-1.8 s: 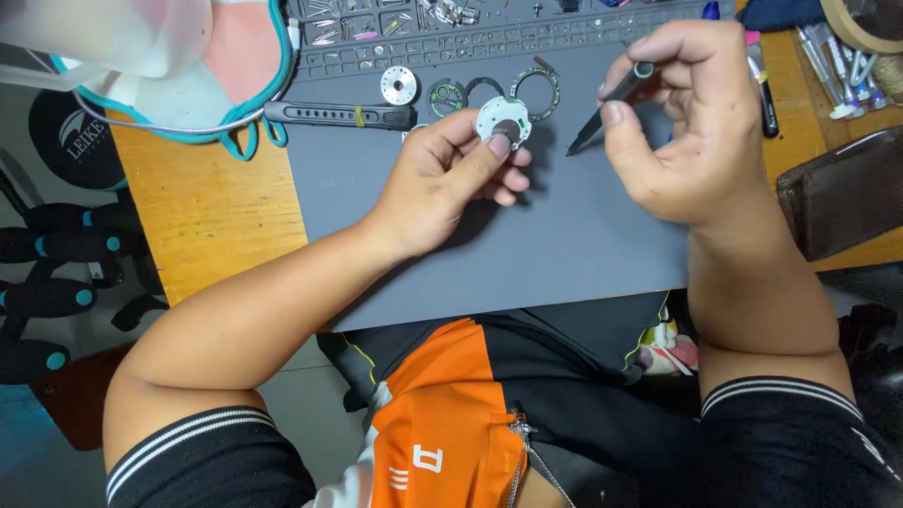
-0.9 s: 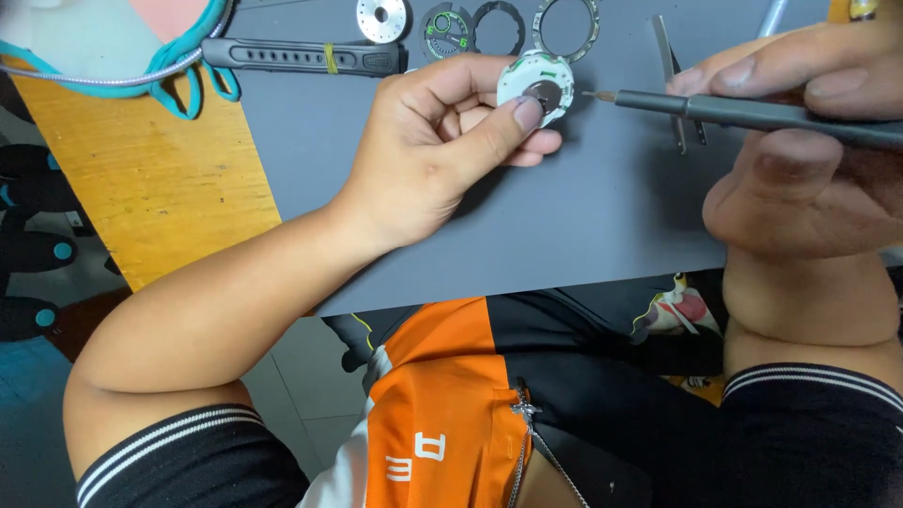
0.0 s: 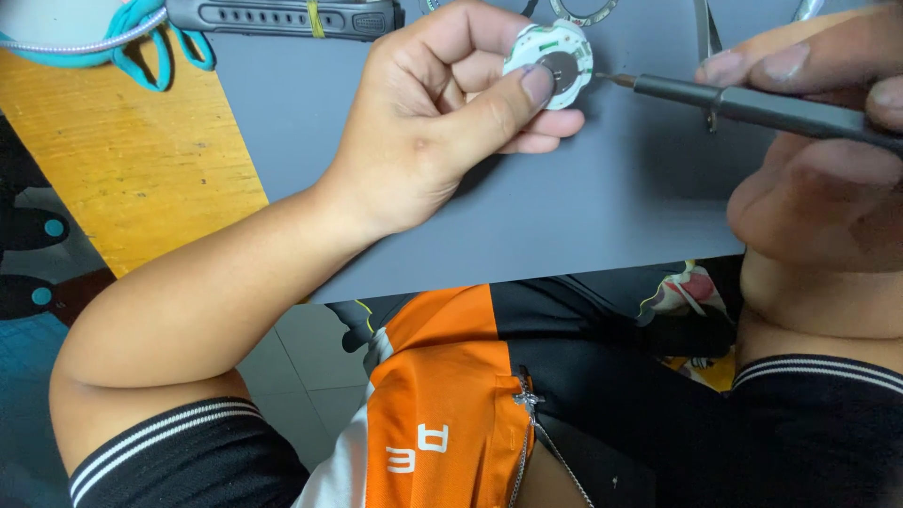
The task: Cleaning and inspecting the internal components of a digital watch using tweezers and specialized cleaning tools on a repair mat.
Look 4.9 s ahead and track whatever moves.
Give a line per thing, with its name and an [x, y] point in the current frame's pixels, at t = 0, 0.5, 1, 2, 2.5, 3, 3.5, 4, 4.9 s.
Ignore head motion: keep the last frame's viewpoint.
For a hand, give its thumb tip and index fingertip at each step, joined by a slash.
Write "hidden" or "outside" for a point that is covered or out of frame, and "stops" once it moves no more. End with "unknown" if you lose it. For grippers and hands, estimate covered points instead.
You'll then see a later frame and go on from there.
white round watch movement: [550, 65] [557, 65] [540, 63] [537, 56] [535, 55] [545, 64] [544, 75] [538, 73] [535, 69]
dark gray precision screwdriver: [762, 109] [757, 141] [728, 152] [714, 186] [713, 170] [643, 89] [636, 126] [636, 126] hidden
left hand: [540, 88]/[545, 59] [540, 97]/[568, 45] [543, 96]/[540, 69] [549, 85]/[531, 81] [547, 86]/[510, 75] [551, 99]/[531, 74] [558, 110]/[571, 30] [555, 106]/[547, 50] [557, 96]/[536, 60]
right hand: [844, 124]/[756, 68] [830, 127]/[681, 125] [769, 159]/[792, 152] [711, 247]/[738, 196] [711, 233]/[738, 174] [654, 110]/[692, 102] [679, 59]/[758, 63] unknown

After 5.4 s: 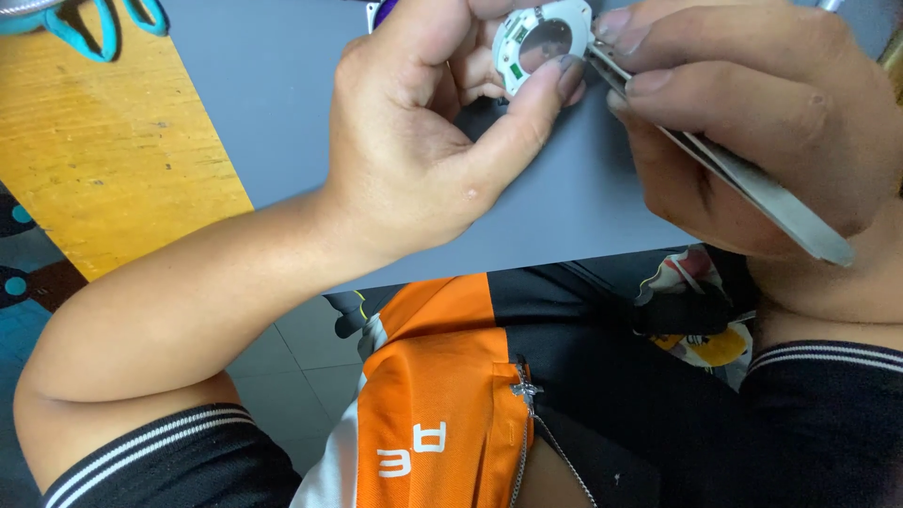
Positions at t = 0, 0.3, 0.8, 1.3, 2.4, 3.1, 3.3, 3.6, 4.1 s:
white round watch movement: [542, 45] [545, 46] [546, 45] [545, 42] [551, 43] [556, 40] stops
metal tweezers: [722, 159] [722, 167] [729, 163] [755, 168] [738, 158] [746, 160] [730, 167] [739, 168] [738, 175]
left hand: [568, 75]/[550, 28] [571, 79]/[549, 28] [572, 73]/[536, 57] [571, 67]/[530, 68] [576, 71]/[534, 61] [581, 65]/[536, 57] [581, 67]/[536, 62] [585, 66]/[537, 65] [580, 62]/[530, 74]
right hand: [616, 104]/[642, 83] [623, 105]/[637, 101] [625, 109]/[645, 90] [634, 127]/[658, 96] [631, 115]/[647, 89] [630, 128]/[657, 95] [626, 116]/[642, 95] [625, 104]/[654, 88] [625, 121]/[652, 96]

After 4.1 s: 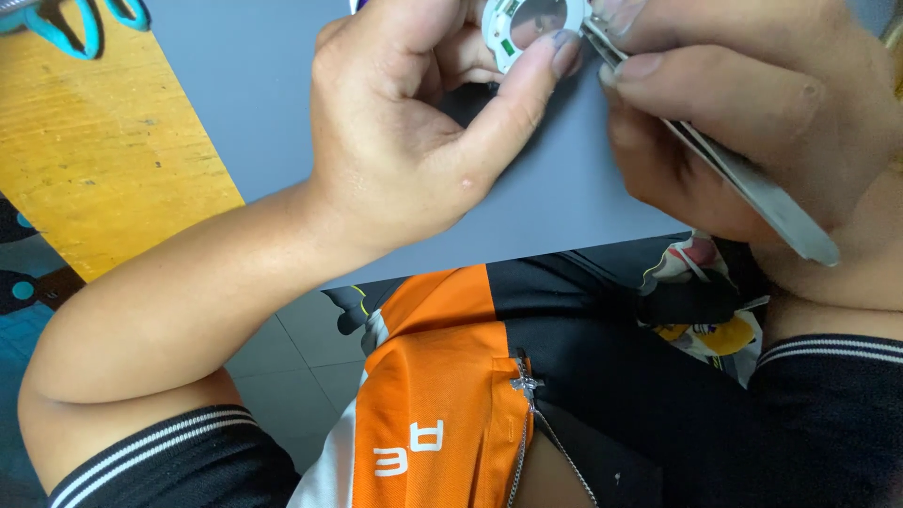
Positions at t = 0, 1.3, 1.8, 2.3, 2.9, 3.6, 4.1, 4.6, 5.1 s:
white round watch movement: [533, 23] [533, 15] [534, 23] [528, 16] [542, 19] [594, 153] [598, 124] [582, 98] [581, 95]
dark gray precision screwdriver: hidden hidden hidden hidden hidden [666, 70] [767, 143] [859, 69] [785, 58]
metal tweezers: [713, 152] [729, 140] [708, 166] [713, 149] [716, 163] hidden hidden hidden hidden
left hand: [556, 42]/[504, 56] [555, 37]/[503, 50] [561, 54]/[517, 49] [549, 35]/[506, 51] [557, 45]/[512, 61] [599, 170]/[610, 107] [594, 144]/[638, 82] [587, 118]/[591, 51] [583, 114]/[590, 50]
right hand: [609, 105]/[635, 77] [611, 100]/[659, 56] [606, 99]/[641, 69] [614, 93]/[647, 59] [601, 89]/[632, 85] unknown

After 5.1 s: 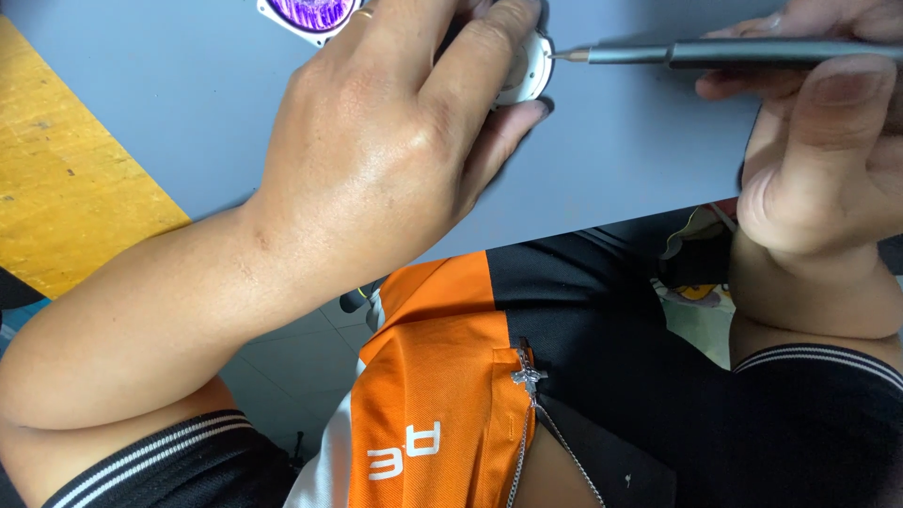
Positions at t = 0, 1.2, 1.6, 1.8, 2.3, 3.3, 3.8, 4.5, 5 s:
white round watch movement: [518, 68] [517, 70] [518, 72] [522, 74] [524, 69] [526, 72] [518, 82] [519, 95] [525, 92]
dark gray precision screwdriver: hidden [566, 176] [571, 179] [650, 194] hidden [548, 200] hidden [589, 60] [651, 56]
left hand: [527, 90]/[519, 5] [527, 86]/[516, 16] [529, 88]/[508, 35] [528, 90]/[518, 44] [521, 92]/[510, 47] [528, 94]/[508, 60] [513, 105]/[519, 51] [503, 103]/[528, 43] [505, 98]/[515, 60]
right hand: [847, 76]/[782, 30] [571, 217]/[597, 239] [572, 215]/[601, 234] [659, 233]/[673, 199] [655, 214]/[642, 152] [554, 195]/[553, 156] [766, 113]/[688, 68] [701, 30]/[650, 40] unknown

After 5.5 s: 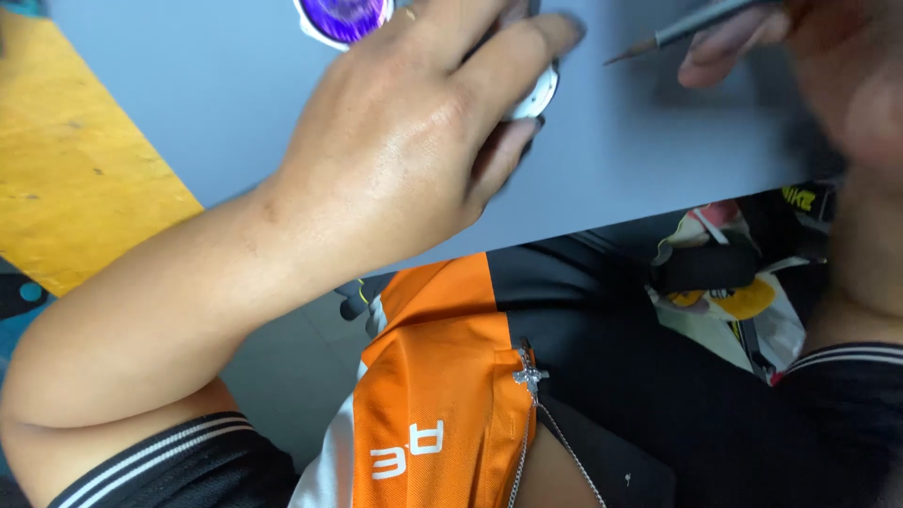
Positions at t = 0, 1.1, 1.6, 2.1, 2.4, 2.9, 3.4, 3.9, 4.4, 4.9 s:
white round watch movement: [529, 87] [547, 90] [527, 91] [534, 94] [534, 94] [534, 94] [534, 94] [546, 90] [556, 69] [549, 66]
dark gray precision screwdriver: [713, 17] [742, 106] outside hidden hidden hidden outside outside [745, 194] [679, 179]
left hand: [500, 111]/[564, 40] [626, 146]/[624, 41] [575, 102]/[606, 16] unknown
right hand: [892, 55]/[754, 37] [760, 40]/[720, 37] unknown

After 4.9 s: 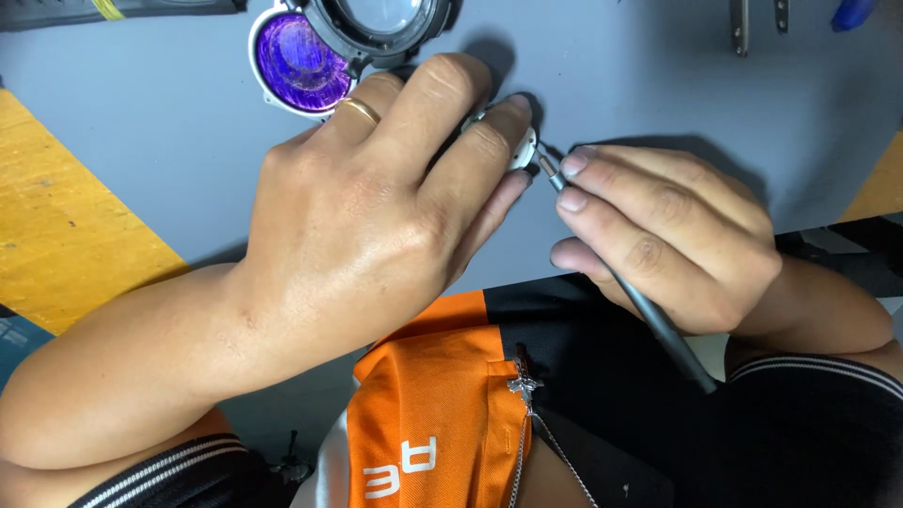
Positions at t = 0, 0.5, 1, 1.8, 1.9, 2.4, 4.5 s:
dark gray precision screwdriver: [629, 282] [577, 267] [561, 262] [608, 275] [609, 275] [610, 278] hidden
metal tweezers: [756, 20] [756, 20] hidden hidden hidden hidden [717, 176]
left hand: [527, 146]/[512, 101] [528, 157]/[508, 102] [529, 169]/[503, 117] [535, 169]/[505, 114] [535, 166]/[506, 115] [530, 168]/[506, 117] [506, 183]/[482, 134]
right hand: [546, 249]/[559, 192] [544, 197]/[537, 196] [544, 211]/[526, 202] [550, 222]/[561, 198] [554, 216]/[562, 197] [560, 218]/[564, 200] [619, 163]/[613, 135]

